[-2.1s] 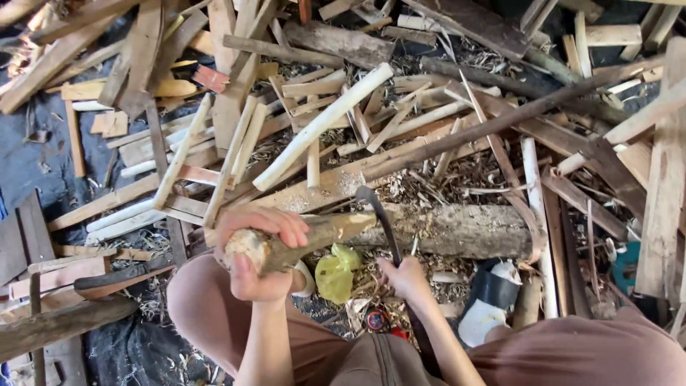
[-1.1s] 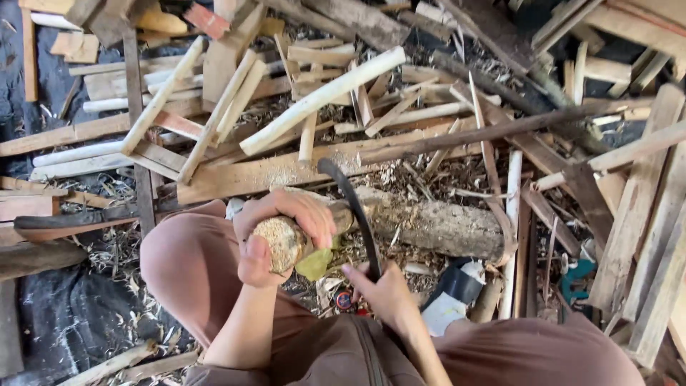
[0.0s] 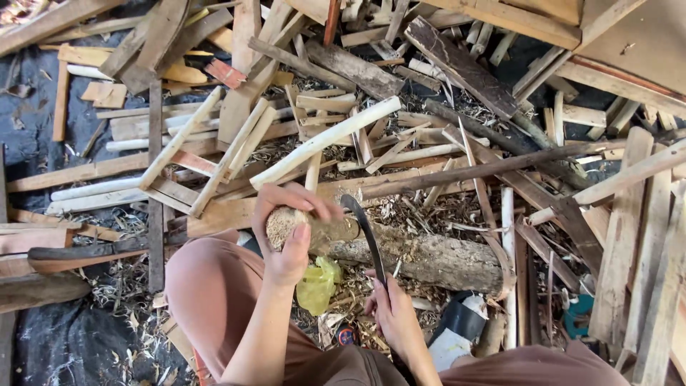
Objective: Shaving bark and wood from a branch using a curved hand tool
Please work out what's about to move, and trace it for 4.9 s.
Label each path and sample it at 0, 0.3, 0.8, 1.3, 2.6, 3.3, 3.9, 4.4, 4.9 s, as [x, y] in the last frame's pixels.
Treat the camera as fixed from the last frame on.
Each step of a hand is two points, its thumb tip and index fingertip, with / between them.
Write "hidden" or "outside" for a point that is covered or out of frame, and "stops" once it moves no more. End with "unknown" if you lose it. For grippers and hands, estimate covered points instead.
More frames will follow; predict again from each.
thick bark-covered branch: [313, 231] [311, 247] [321, 252] [345, 252] [320, 255] [322, 249] [326, 246] [315, 249] [319, 262]
curved billhook knife: [373, 244] [388, 229] [373, 241] [371, 244] [367, 245] [377, 245] [360, 251] [365, 249] [367, 246]
left hand: [308, 225]/[304, 206] [322, 245]/[327, 231] [335, 245]/[348, 240] [338, 251]/[347, 247] [294, 256]/[307, 248] [305, 251]/[319, 241] [316, 249]/[330, 241] [315, 248]/[329, 238] [334, 267]/[350, 259]
right hand: [378, 284]/[366, 273] [385, 288]/[380, 270] [377, 279]/[375, 286] [375, 286]/[375, 290] [368, 276]/[362, 296] [392, 279]/[380, 298] [379, 279]/[366, 297] [367, 288]/[366, 302] [368, 282]/[365, 312]

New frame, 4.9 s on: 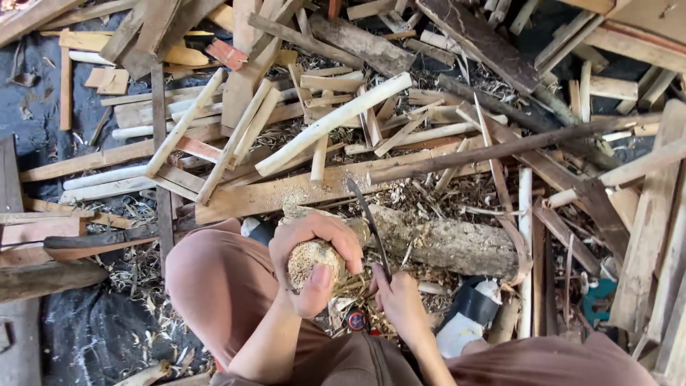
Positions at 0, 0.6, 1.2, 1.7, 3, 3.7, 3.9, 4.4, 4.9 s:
thick bark-covered branch: [315, 259] [315, 263] [329, 255] [342, 255] [320, 265] [314, 273] [313, 272] [335, 206] [346, 189]
curved billhook knife: [374, 231] [386, 223] [367, 233] [367, 244] [367, 239] [381, 233] [375, 231] [390, 243] [388, 237]
left hand: [331, 265]/[349, 254] [317, 273]/[335, 256] [307, 264]/[323, 248] [309, 272]/[325, 251] [302, 282]/[320, 261] [329, 278]/[348, 265] [327, 276]/[345, 258] [355, 201]/[364, 184] [357, 154]/[370, 145]
right hand: [375, 268]/[373, 298] [387, 279]/[381, 298] [369, 266]/[369, 295] [373, 269]/[373, 299] [377, 290]/[371, 309] [377, 268]/[374, 298] [374, 278]/[373, 306] [382, 264]/[375, 294] [382, 263]/[375, 294]

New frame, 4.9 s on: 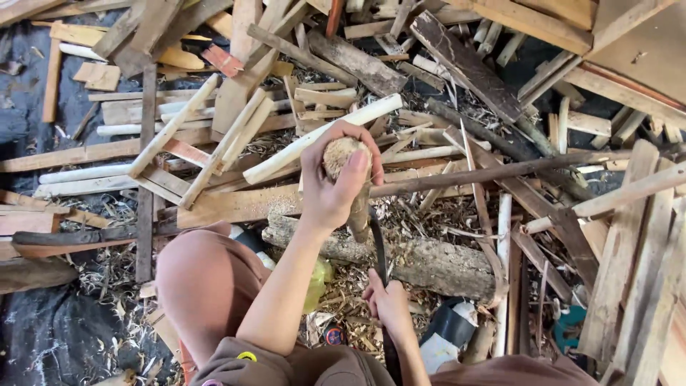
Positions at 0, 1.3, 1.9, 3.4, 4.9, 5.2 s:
thick bark-covered branch: [355, 188] [317, 204] [320, 202] [346, 226] [336, 214] [335, 219]
curved billhook knife: [381, 247] [379, 240] [376, 234] [373, 243] [378, 228] [368, 239]
left hand: [370, 156]/[379, 150] [279, 174]/[303, 171] [292, 179]/[312, 173] [305, 210]/[324, 205] [316, 214]/[331, 198] [322, 215]/[338, 201]

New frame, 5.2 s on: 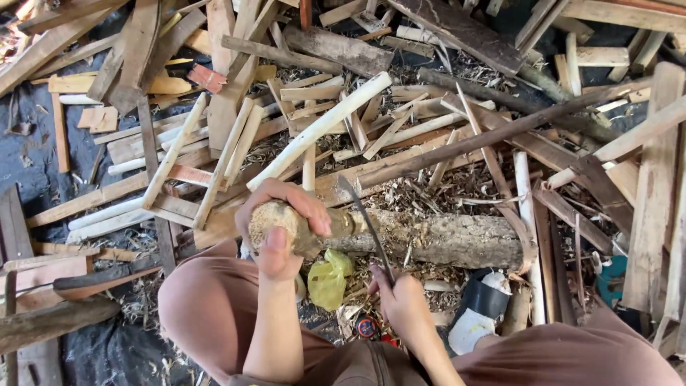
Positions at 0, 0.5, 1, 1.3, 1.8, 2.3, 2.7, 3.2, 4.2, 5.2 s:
thick bark-covered branch: [305, 229] [306, 215] [322, 204] [307, 216] [310, 211] [308, 213] [311, 213] [313, 212] [304, 222] [306, 238]
curved billhook knife: [372, 231] [384, 223] [383, 232] [388, 226] [382, 227] [375, 230] [382, 233] [383, 255] [374, 253] [415, 233]
left hand: [288, 229]/[308, 209] [279, 209]/[302, 188] [305, 188]/[338, 194] [262, 194]/[296, 187] [278, 197]/[299, 178] [261, 197]/[293, 188] [261, 195]/[292, 184] [230, 194]/[263, 183] [204, 232]/[234, 214] [213, 281]/[251, 258]
right hand: [375, 271]/[369, 298] [385, 269]/[380, 290] [379, 259]/[371, 285] [384, 257]/[378, 284] [377, 262]/[372, 287] [369, 258]/[364, 286] [373, 256]/[366, 284] [367, 255]/[364, 276] [358, 253]/[355, 276] [353, 244]/[371, 219]

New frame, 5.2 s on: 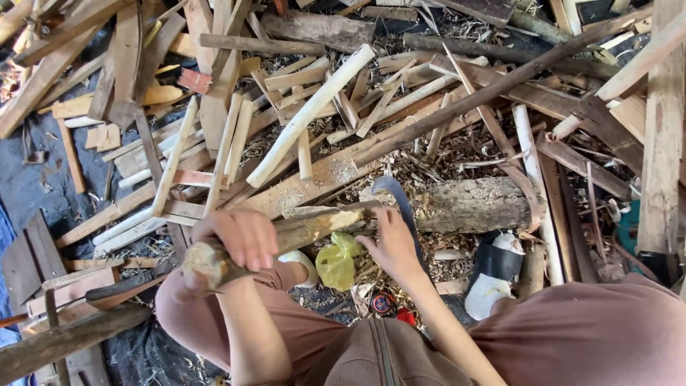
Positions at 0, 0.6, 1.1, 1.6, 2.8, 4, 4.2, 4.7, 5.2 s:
thick bark-covered branch: [289, 236] [304, 248] [311, 246] [292, 230] [263, 282] [260, 269] [260, 272] [267, 286] [276, 270]
curved billhook knife: [405, 209] [405, 209] [405, 209] [415, 217] [334, 239] [337, 233] [337, 230] [352, 229] [335, 231]
left hand: [199, 288]/[240, 262] [237, 303]/[276, 279] [251, 296]/[289, 267] [197, 258]/[235, 230] [159, 382]/[194, 332] [164, 360]/[193, 307] [169, 359]/[193, 309] [165, 366]/[214, 324] [180, 349]/[220, 322]
right hand: [360, 236]/[374, 209] [367, 227]/[382, 217] [391, 261]/[391, 267] [413, 226]/[430, 217] [359, 275]/[364, 303] [360, 272]/[363, 298] [361, 264]/[366, 293] [367, 259]/[371, 289] [344, 271]/[351, 294]

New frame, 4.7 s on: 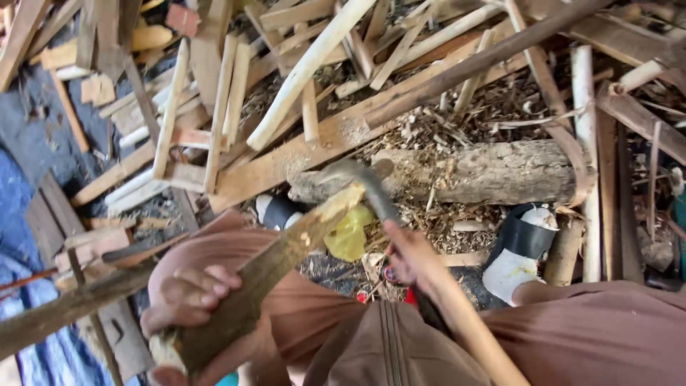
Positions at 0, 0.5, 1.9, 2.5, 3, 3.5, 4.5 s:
thick bark-covered branch: [273, 261] [282, 248] [278, 218] [293, 228] [290, 230] [293, 227] [300, 226]
curved billhook knife: [377, 196] [351, 201] [352, 195] [378, 190] [369, 240] [337, 209] [380, 178]
left hand: [157, 350]/[211, 305] [163, 351]/[215, 311] [189, 244]/[233, 221] [206, 261]/[239, 252] [192, 278]/[234, 248] [205, 262]/[175, 200] [175, 280]/[204, 254]
right hand: [388, 221]/[390, 253] [362, 236]/[368, 260] [370, 244]/[366, 260] [381, 225]/[382, 263] [363, 250]/[366, 277] [355, 258]/[363, 278] [388, 227]/[387, 243]

